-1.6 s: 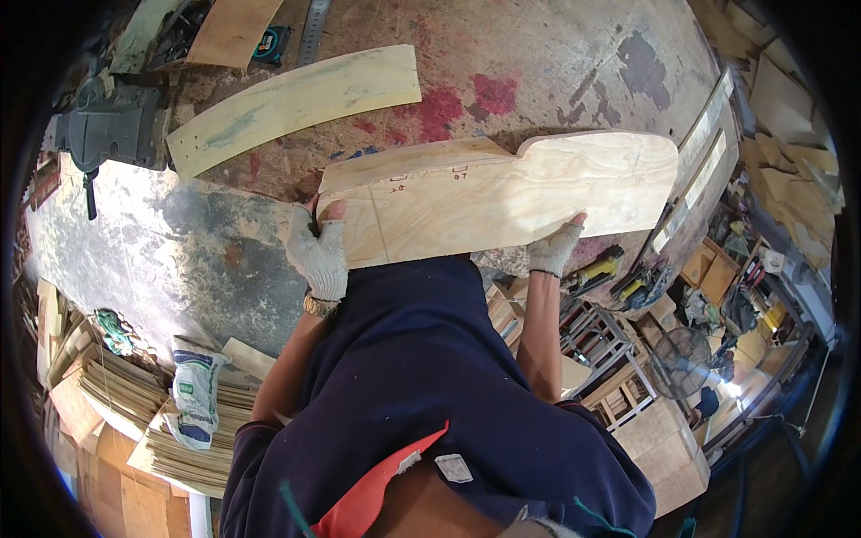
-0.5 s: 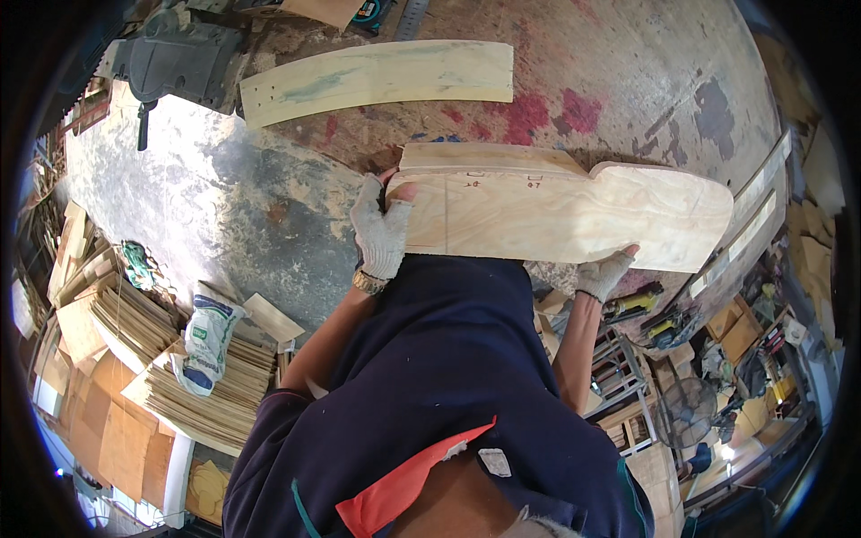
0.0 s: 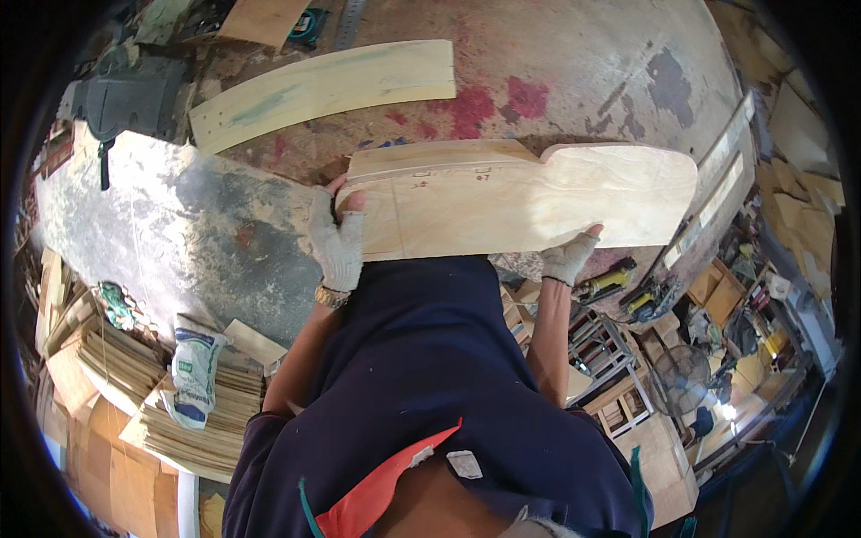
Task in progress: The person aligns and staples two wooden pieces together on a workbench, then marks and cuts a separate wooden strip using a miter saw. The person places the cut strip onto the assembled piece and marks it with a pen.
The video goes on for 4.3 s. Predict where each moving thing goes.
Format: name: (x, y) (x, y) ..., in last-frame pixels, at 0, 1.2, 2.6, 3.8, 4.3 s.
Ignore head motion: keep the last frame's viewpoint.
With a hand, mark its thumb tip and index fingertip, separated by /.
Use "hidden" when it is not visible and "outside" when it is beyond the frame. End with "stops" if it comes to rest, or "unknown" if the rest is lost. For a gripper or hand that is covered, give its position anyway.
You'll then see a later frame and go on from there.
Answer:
left hand: (363, 192)/(346, 178) (363, 188)/(350, 176) (368, 187)/(345, 169) (361, 184)/(344, 163) (341, 166)/(348, 162)

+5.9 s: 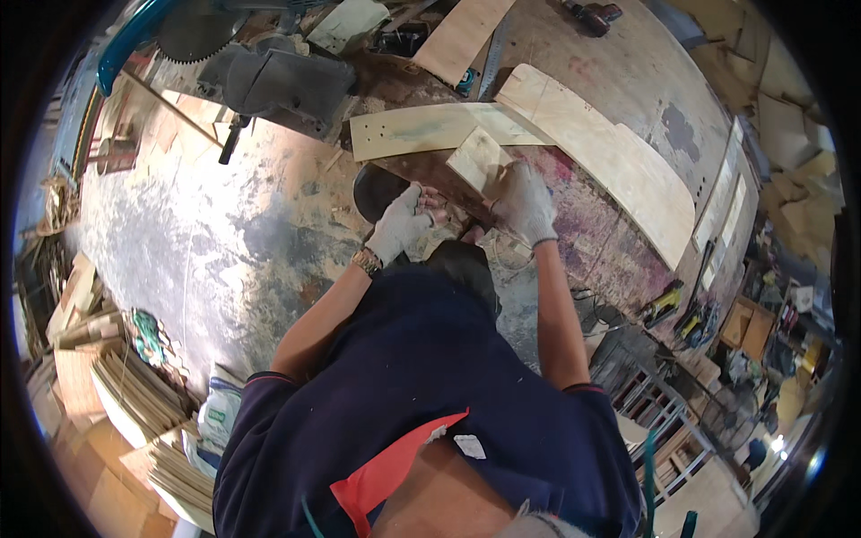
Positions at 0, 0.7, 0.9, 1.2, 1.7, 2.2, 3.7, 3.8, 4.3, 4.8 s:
short plain wooden strip: (482, 164) (373, 218) (325, 209) (275, 150) (264, 67) (259, 66) (254, 69) stops
teal and gray miter saw head: (182, 24) (182, 24) (182, 24) (182, 24) (182, 24) outside (295, 48) (296, 49) (301, 57) (302, 60)
left hand: (441, 208)/(433, 188) (342, 240)/(366, 194) (306, 239)/(319, 192) (269, 186)/(266, 137) (252, 93)/(266, 60) (258, 87)/(268, 56) (251, 93)/(261, 65) stops
right hand: (490, 204)/(506, 168) (458, 289)/(471, 277) (421, 336)/(428, 327) (382, 357)/(385, 350) (179, 140)/(236, 101) outside (261, 139)/(270, 140) (261, 141)/(272, 141) (264, 150)/(280, 144) (267, 153)/(287, 147)

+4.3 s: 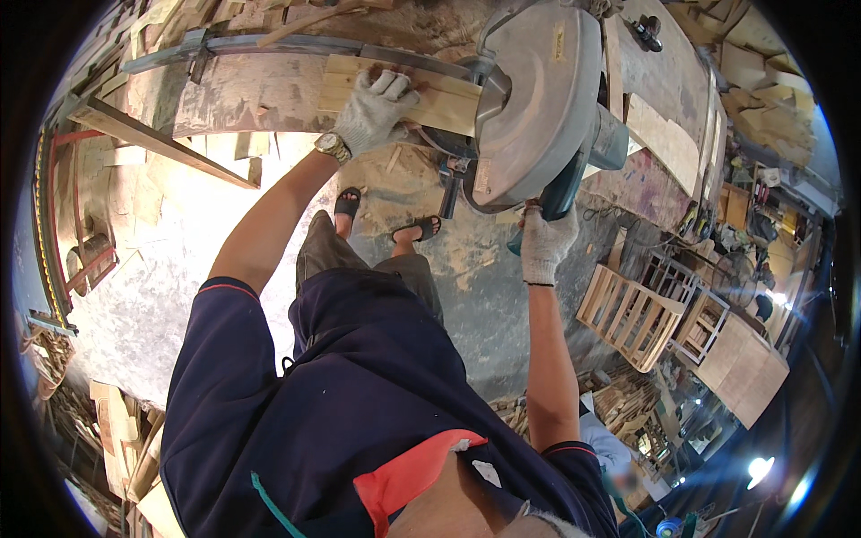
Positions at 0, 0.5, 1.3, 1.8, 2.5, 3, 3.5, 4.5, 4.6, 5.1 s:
short plain wooden strip: (404, 94) (403, 97) (402, 96) (403, 89) (345, 185) (380, 219) (494, 206) (412, 215) (387, 216) (287, 248)
long curved wooden strip with green stain: (600, 158) (600, 158) (600, 158) (600, 158) (600, 158) (600, 158) (600, 158) (579, 181) (560, 178) (462, 126)
teal and gray miter saw head: (549, 110) (548, 113) (544, 115) (543, 109) (654, 91) stops
thin wood sliver: hidden hidden hidden hidden (491, 85) (474, 137) hidden hidden hidden hidden
left hand: (403, 130)/(415, 93) (404, 129)/(416, 94) (400, 126)/(420, 86) (405, 117)/(414, 84) (327, 204)/(323, 183) (358, 225)/(342, 225) (499, 200)/(489, 190) (401, 213)/(384, 207) (376, 212)/(358, 208) (274, 250)/(262, 260)
right hand: (532, 207)/(542, 198) (529, 208)/(541, 198) (524, 204)/(537, 197) (524, 191)/(541, 182) (568, 102)/(560, 107) (482, 152)/(478, 161) (542, 196)/(523, 186) (575, 197)/(555, 192) (547, 189)/(530, 188) (394, 134)/(383, 139)

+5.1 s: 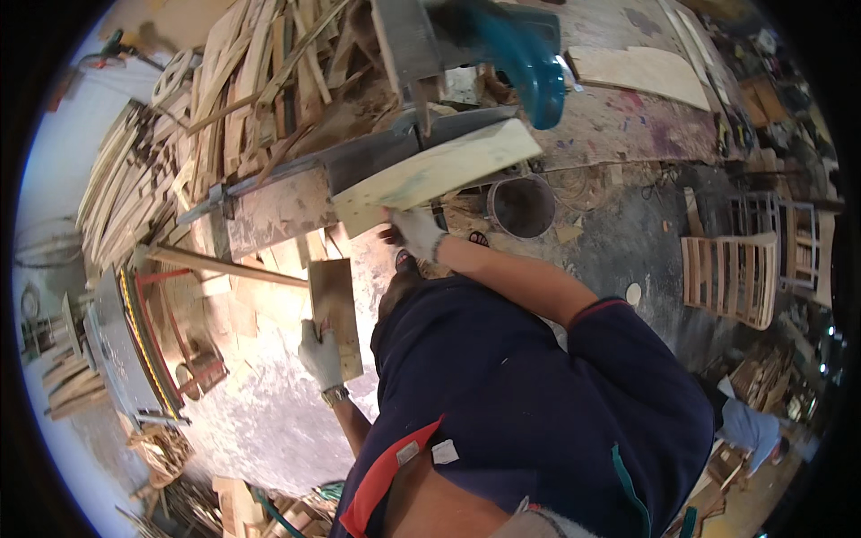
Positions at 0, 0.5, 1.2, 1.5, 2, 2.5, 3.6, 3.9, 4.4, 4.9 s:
short plain wooden strip: (335, 317) (342, 307) (393, 171) (391, 166) (388, 163) (383, 164) (369, 168) (372, 163) (376, 166) (378, 169)
long curved wooden strip with green stain: (437, 171) (422, 153) (481, 145) (489, 140) (492, 141) (479, 141) (460, 145) (464, 145) (451, 149) (442, 153)
teal and gray miter saw head: (457, 47) (457, 47) (457, 47) (457, 47) (457, 47) (457, 47) (457, 47) (457, 47) (450, 81) (468, 122)
left hand: (325, 320)/(318, 331) (329, 307)/(323, 312) (359, 179)/(337, 157) (359, 213)/(342, 195) (348, 197)/(334, 190) (338, 204)/(332, 192) (330, 204)/(318, 190) (323, 178)/(309, 175) (330, 168)/(327, 172) (333, 170)/(328, 174)
right hand: (386, 203)/(383, 211) (367, 205)/(369, 223) (460, 172)/(465, 160) (451, 191)/(447, 151) (450, 175)/(447, 153) (446, 172)/(446, 162) (489, 156)/(511, 138) (596, 51)/(584, 46) (520, 127)/(528, 98) (509, 208)/(523, 184)

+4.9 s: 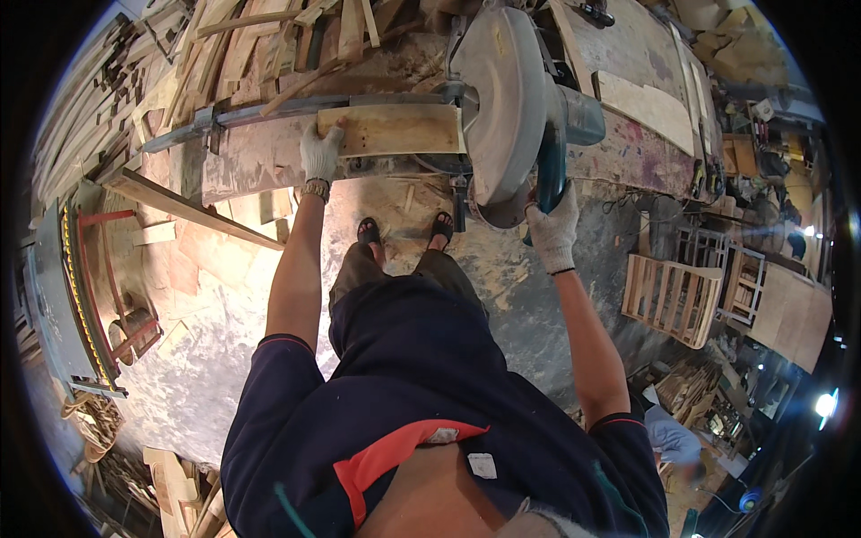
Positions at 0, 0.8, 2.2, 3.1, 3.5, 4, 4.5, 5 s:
short plain wooden strip: (390, 130) (389, 134) (571, 261) (673, 225) (686, 173) (677, 101) (679, 74) (679, 74)
long curved wooden strip with green stain: (461, 132) hidden (529, 262) hidden hidden hidden hidden hidden
teal and gray miter saw head: (518, 114) (504, 123) (554, 42) stops
left hand: (343, 120)/(331, 123) (337, 129)/(322, 133) (518, 216)/(507, 208) (619, 165)/(612, 167) (571, 148)/(564, 150) (608, 186)/(603, 187) (627, 202)/(616, 201) (625, 205)/(615, 204)
right hand: (533, 204)/(548, 184) (518, 212)/(532, 195) (592, 267)/(581, 269) (665, 252)/(659, 248) (682, 195)/(677, 190) (679, 113)/(674, 113) (644, 84)/(639, 74) (614, 114)/(611, 88)

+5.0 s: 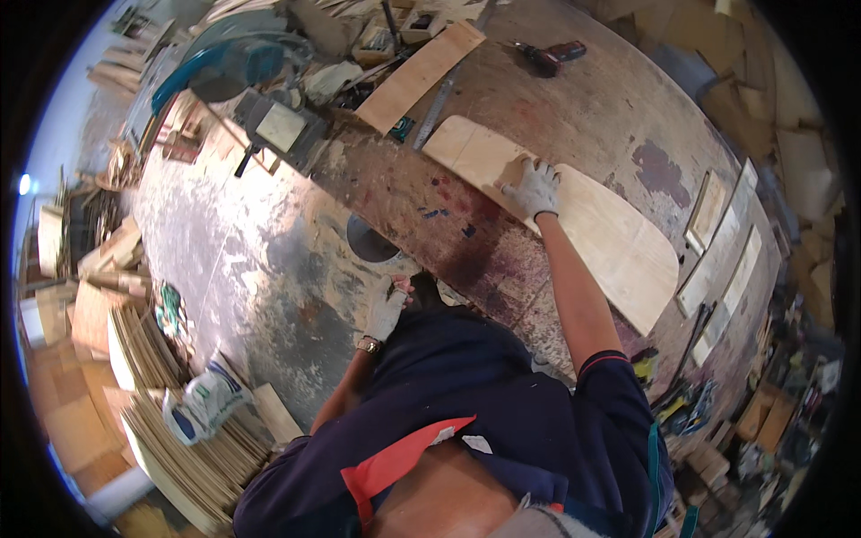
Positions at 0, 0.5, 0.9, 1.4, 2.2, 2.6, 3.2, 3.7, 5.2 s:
large shaped plywood panel: (565, 215) (531, 283) (535, 277) (546, 188) (603, 172) (593, 179) (585, 206) stops
small pale rectangular wood block: (280, 126) (280, 126) (280, 126) (280, 126) (280, 126) (284, 138) (480, 244) (497, 289) (513, 268)
left hand: (404, 282)/(402, 278) (422, 235)/(414, 223) (398, 273)/(392, 260) (436, 252)/(421, 230) (307, 160)/(296, 174) (282, 144)/(286, 145) (467, 261)/(468, 258) (469, 256)/(471, 252) (480, 240)/(479, 231)
right hand: (497, 186)/(526, 159) (497, 297)/(535, 284) (536, 295)/(568, 307) (565, 215)/(596, 211) (542, 290)/(565, 268) (543, 281)/(573, 274) (501, 272)/(508, 262) (520, 301)/(517, 300) (527, 294)/(523, 293)

